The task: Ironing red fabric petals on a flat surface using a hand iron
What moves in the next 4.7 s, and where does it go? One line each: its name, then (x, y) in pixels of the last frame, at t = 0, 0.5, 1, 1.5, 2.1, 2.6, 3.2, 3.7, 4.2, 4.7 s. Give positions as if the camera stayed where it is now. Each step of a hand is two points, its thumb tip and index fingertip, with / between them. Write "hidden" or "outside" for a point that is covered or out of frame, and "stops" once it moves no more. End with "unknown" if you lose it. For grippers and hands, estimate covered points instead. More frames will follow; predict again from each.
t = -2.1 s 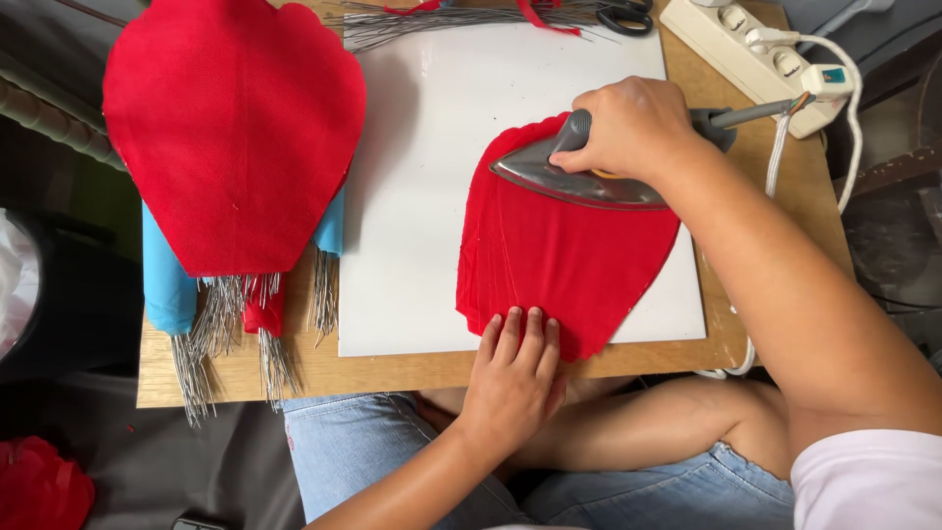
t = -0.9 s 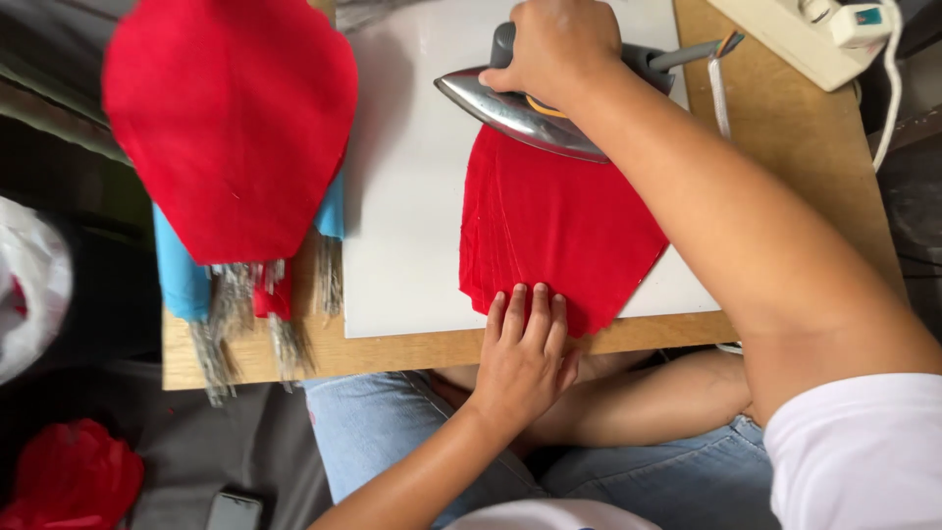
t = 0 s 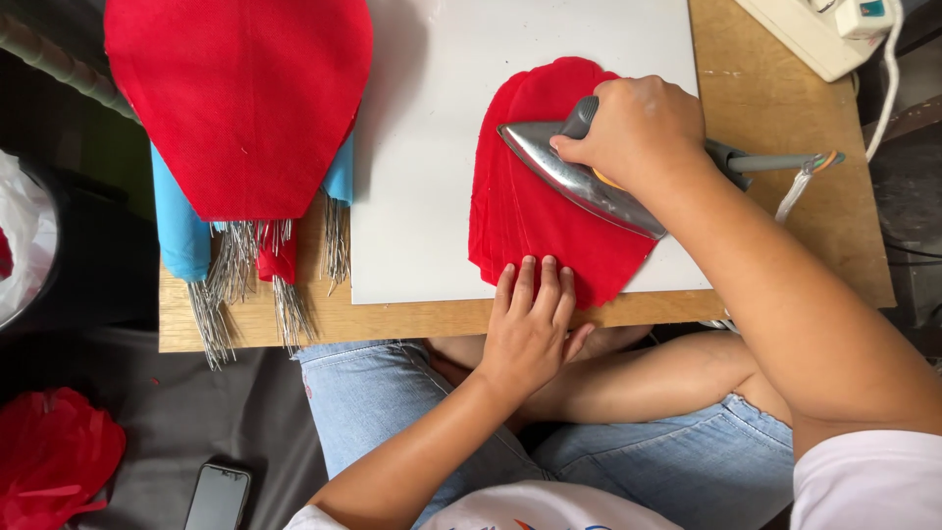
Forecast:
grey electric hand iron: (611, 169) (608, 121) (635, 96) (642, 90) (704, 28) (654, 129) (658, 107) (780, 132) (701, 143) (665, 122)
left hand: (590, 320)/(565, 265) (591, 319)/(565, 261) (603, 223)/(559, 153) (600, 225)/(554, 156) (600, 221)/(552, 152) (615, 208)/(560, 136) (613, 207)/(557, 136) (613, 207)/(558, 135) (610, 206)/(573, 137) (584, 210)/(575, 180)
right hand: (560, 145)/(611, 125) (553, 104)/(605, 81) (586, 81)/(635, 55) (593, 83)/(635, 49) outside (612, 88)/(673, 57) (615, 67)/(677, 41) (741, 88)/(817, 83) (664, 93)/(739, 94) (623, 82)/(690, 60)

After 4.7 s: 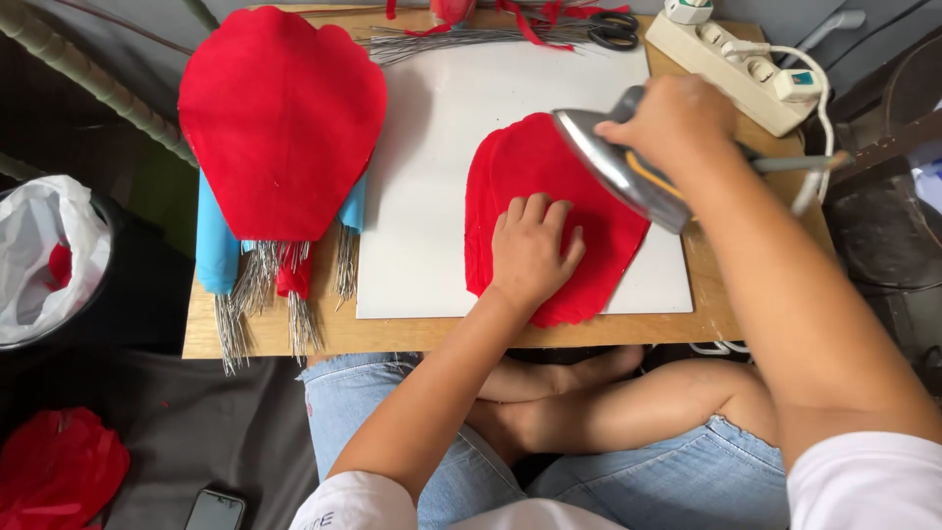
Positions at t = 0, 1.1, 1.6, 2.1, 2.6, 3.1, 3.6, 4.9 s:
grey electric hand iron: (640, 162) (596, 181) (582, 153) (638, 138) (608, 210) (613, 228) (625, 271) (579, 206)
left hand: (572, 231)/(564, 206) (569, 277)/(553, 258) (563, 271)/(552, 255) (577, 278)/(541, 222) (508, 199)/(462, 161) (544, 107)/(537, 144) (551, 104)/(524, 129) (572, 82)/(529, 118)
right hand: (603, 130)/(657, 113) (548, 160)/(588, 136) (540, 127)/(585, 105) (607, 100)/(666, 91) (568, 175)/(610, 162) (568, 205)/(608, 193) (577, 262)/(615, 248) (537, 180)/(573, 171)

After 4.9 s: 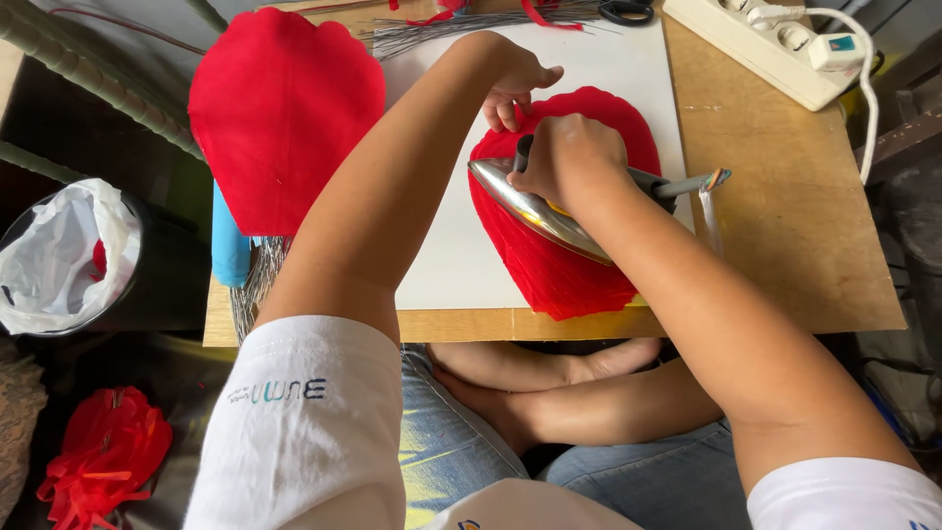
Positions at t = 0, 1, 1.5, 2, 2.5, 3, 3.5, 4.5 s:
grey electric hand iron: (567, 203) (575, 191) (529, 120) (561, 98) (562, 152) (624, 92) (637, 222) (774, 176)
left hand: (560, 70)/(521, 110) (560, 279)/(538, 242) (552, 282)/(522, 237) (551, 237)/(527, 225) (584, 250)/(530, 191) (577, 239)/(521, 185) (573, 237)/(527, 186) (584, 232)/(530, 180)
right hand: (520, 177)/(560, 166) (556, 165)/(594, 144) (521, 131)/(554, 99) (571, 84)/(620, 65) (570, 134)/(623, 111) (605, 80)/(651, 61) (625, 180)/(679, 160) (743, 171)/(810, 154)

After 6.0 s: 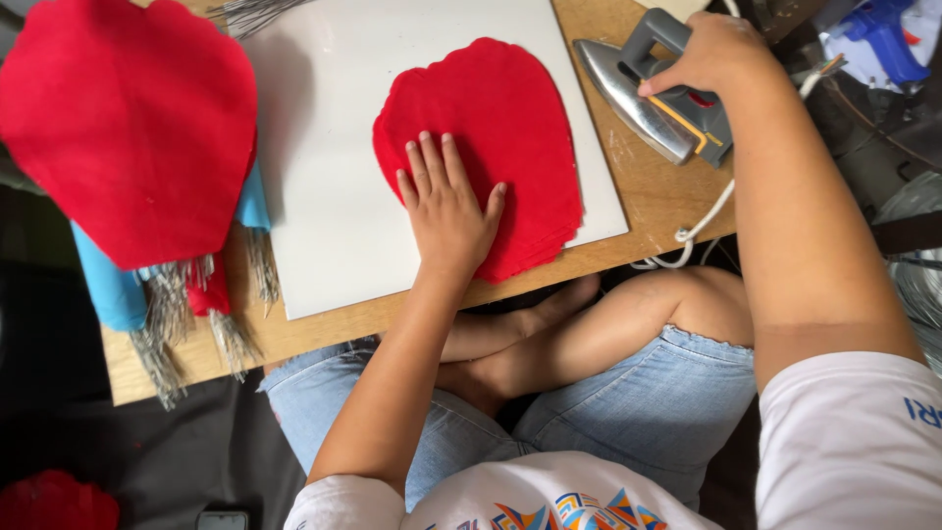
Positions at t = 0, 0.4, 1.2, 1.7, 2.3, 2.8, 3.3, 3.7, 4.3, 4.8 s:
single red fabric petal: (483, 155) (483, 155) (481, 143) (509, 131) (566, 105) (667, 230) (484, 169) (478, 169) (477, 175) (464, 158)
left hand: (503, 184)/(442, 140) (467, 270)/(461, 245) (513, 293)/(497, 238) (509, 245)/(495, 230) (391, 71)/(421, 55) (498, 259)/(502, 253) (454, 58)/(452, 50) (466, 80)/(462, 70) (437, 99)/(428, 87) (428, 84)/(424, 43)
right hand: (644, 94)/(697, 43) (623, 75)/(674, 9) (539, 163)/(534, 166) unknown

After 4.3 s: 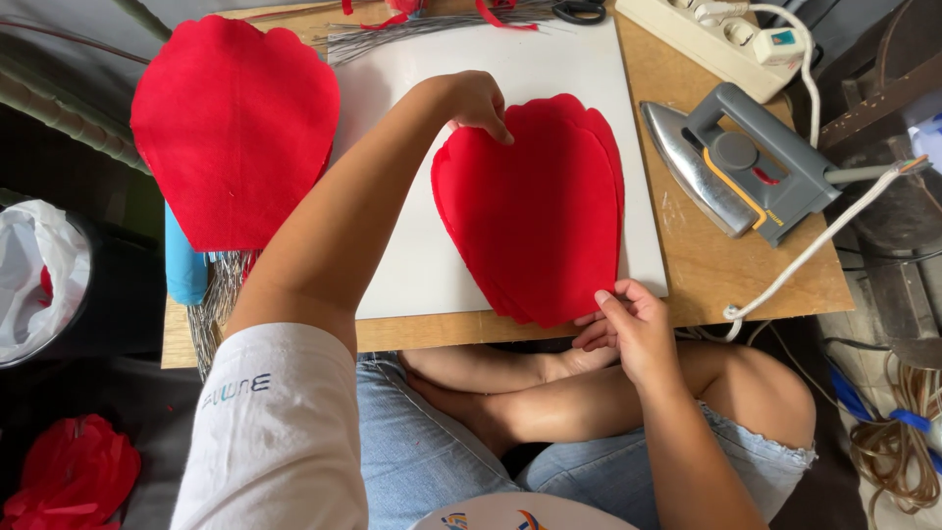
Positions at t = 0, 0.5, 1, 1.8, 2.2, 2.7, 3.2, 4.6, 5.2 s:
grey electric hand iron: (733, 162) (733, 162) (727, 164) (511, 186) (505, 178) (689, 136) (712, 176) (728, 189) (536, 230)
single red fabric petal: (530, 216) (524, 198) stops
left hand: (504, 141)/(497, 128) (498, 127)/(500, 90) (559, 232)/(524, 170) (549, 341)/(529, 280) (539, 353)/(527, 282) (525, 302)/(517, 262) (544, 239)/(507, 175) (412, 136)/(432, 95) (487, 136)/(497, 134)
right hand: (602, 298)/(597, 298) (603, 301)/(601, 295) (735, 105)/(806, 88) (479, 158)/(516, 148) (471, 160)/(506, 142) (673, 91)/(733, 99) (699, 152)/(754, 172) (728, 156)/(770, 153) (497, 202)/(553, 198)

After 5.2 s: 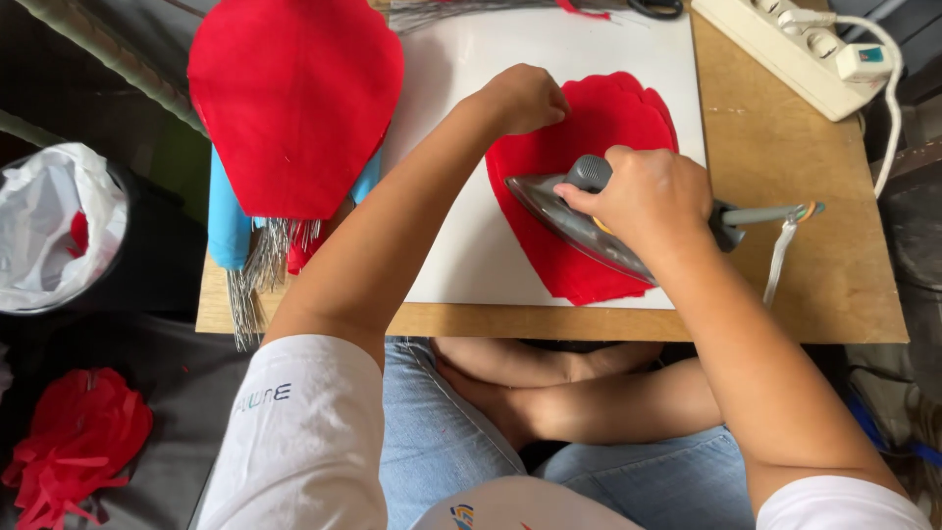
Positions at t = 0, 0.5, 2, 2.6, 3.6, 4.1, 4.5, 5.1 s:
grey electric hand iron: (611, 221) (613, 259) (594, 115) (663, 26) (631, 116) (667, 116) (598, 190) (593, 188)
left hand: (552, 115)/(560, 114) (548, 145)/(561, 119) (611, 266)/(560, 190) (604, 256)/(552, 189) (603, 225)/(539, 162) (561, 250)/(511, 191) (555, 252)/(520, 193) (558, 256)/(516, 197)
right hand: (565, 186)/(625, 188) (567, 240)/(633, 236) (555, 103)/(600, 71) outside (594, 72)/(668, 54) (630, 74)/(713, 65) (570, 151)/(629, 141) (568, 152)/(622, 141)

